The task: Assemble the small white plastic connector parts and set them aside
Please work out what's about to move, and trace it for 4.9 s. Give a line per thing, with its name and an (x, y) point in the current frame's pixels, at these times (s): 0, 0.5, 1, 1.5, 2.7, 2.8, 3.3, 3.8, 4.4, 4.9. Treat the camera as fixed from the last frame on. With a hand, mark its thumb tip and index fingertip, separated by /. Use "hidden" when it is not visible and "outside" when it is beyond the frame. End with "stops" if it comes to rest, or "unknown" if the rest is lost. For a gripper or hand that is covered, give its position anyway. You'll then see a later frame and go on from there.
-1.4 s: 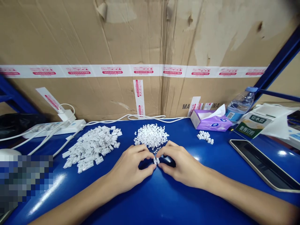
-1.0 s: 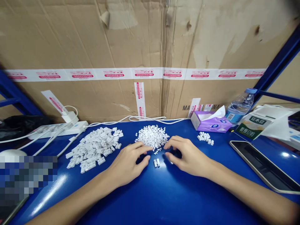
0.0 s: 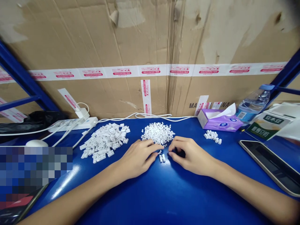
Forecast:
left hand: (156, 153)/(164, 151) (158, 153)/(159, 156) (156, 150)/(160, 155) (160, 155)/(161, 159) (160, 154)/(165, 152) (160, 153)/(165, 154) (162, 155)/(163, 162) (161, 155)/(162, 162) (158, 151)/(161, 152) (152, 167)/(153, 152)
right hand: (173, 153)/(170, 155) (173, 155)/(169, 155) (167, 162)/(162, 157) (166, 160)/(162, 156) (168, 157)/(164, 155) (167, 158)/(164, 156) (167, 159)/(164, 157) (167, 160)/(164, 158) (166, 157)/(164, 154) (168, 158)/(164, 151)

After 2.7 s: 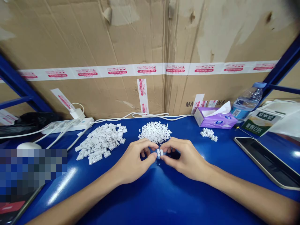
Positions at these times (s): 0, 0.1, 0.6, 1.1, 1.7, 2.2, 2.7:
left hand: (156, 153)/(161, 151) (157, 152)/(161, 153) (159, 154)/(160, 161) (157, 154)/(158, 161) (154, 150)/(158, 151) (148, 166)/(150, 151) (149, 179)/(149, 155)
right hand: (165, 156)/(161, 154) (164, 157)/(160, 155) (164, 158)/(160, 156) (163, 159)/(160, 157) (162, 156)/(160, 153) (164, 157)/(161, 150) (168, 179)/(168, 148)

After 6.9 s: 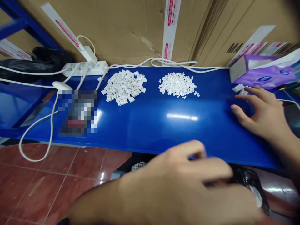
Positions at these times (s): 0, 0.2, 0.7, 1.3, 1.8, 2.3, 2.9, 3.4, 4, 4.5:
right hand: (232, 107)/(235, 99) (222, 106)/(223, 98) (191, 87)/(190, 81) (198, 92)/(192, 90) (193, 95)/(187, 95) (188, 99)/(182, 99) (187, 100)/(182, 100) (183, 108)/(181, 105) (182, 110)/(179, 106) (182, 110)/(179, 102)

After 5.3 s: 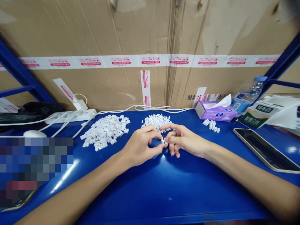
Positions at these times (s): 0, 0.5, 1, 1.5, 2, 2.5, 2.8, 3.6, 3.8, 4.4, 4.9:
left hand: (162, 144)/(163, 141) (159, 142)/(161, 140) (160, 144)/(161, 142) (148, 134)/(151, 132) (149, 133)/(153, 132) (152, 133)/(154, 134) (151, 133)/(153, 133) (153, 139)/(154, 140) (158, 141)/(159, 142) (160, 142)/(161, 139) (160, 140)/(161, 137)
right hand: (165, 142)/(159, 130) (164, 140)/(160, 134) (166, 144)/(160, 139) (167, 145)/(163, 138) (177, 137)/(175, 129) (172, 145)/(173, 122) (173, 147)/(172, 124) (170, 142)/(165, 126) (164, 148)/(161, 138) (163, 144)/(161, 141) (163, 143)/(162, 140)

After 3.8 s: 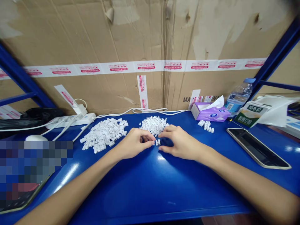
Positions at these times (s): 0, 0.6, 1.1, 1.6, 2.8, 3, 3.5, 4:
left hand: (154, 142)/(156, 143) (156, 143)/(156, 141) (156, 141)/(157, 139) (157, 140)/(158, 135) (153, 149)/(155, 143) (152, 153)/(155, 143) (155, 154)/(154, 139) (156, 155)/(154, 139)
right hand: (159, 148)/(157, 139) (159, 145)/(157, 142) (159, 144)/(158, 142) (159, 144)/(157, 141) (160, 146)/(158, 138) (160, 151)/(158, 139) (159, 161)/(160, 137) (158, 163)/(158, 136)

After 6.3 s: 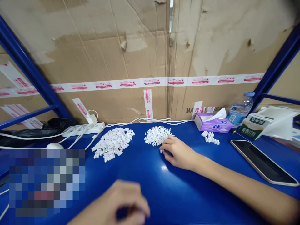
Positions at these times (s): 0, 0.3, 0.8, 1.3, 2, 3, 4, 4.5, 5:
left hand: (138, 214)/(144, 216) (152, 154)/(154, 158) (152, 150)/(154, 153) (150, 149)/(154, 140) (151, 144)/(152, 136) (165, 157)/(164, 150) (165, 159)/(163, 158) (164, 158)/(164, 158) (164, 159)/(159, 160)
right hand: (164, 153)/(159, 154) (168, 153)/(162, 149) (174, 139)/(174, 129) (177, 143)/(173, 138) (177, 144)/(173, 140) (170, 154)/(168, 155) (167, 152)/(161, 155) (168, 153)/(165, 156) (168, 155)/(162, 159)

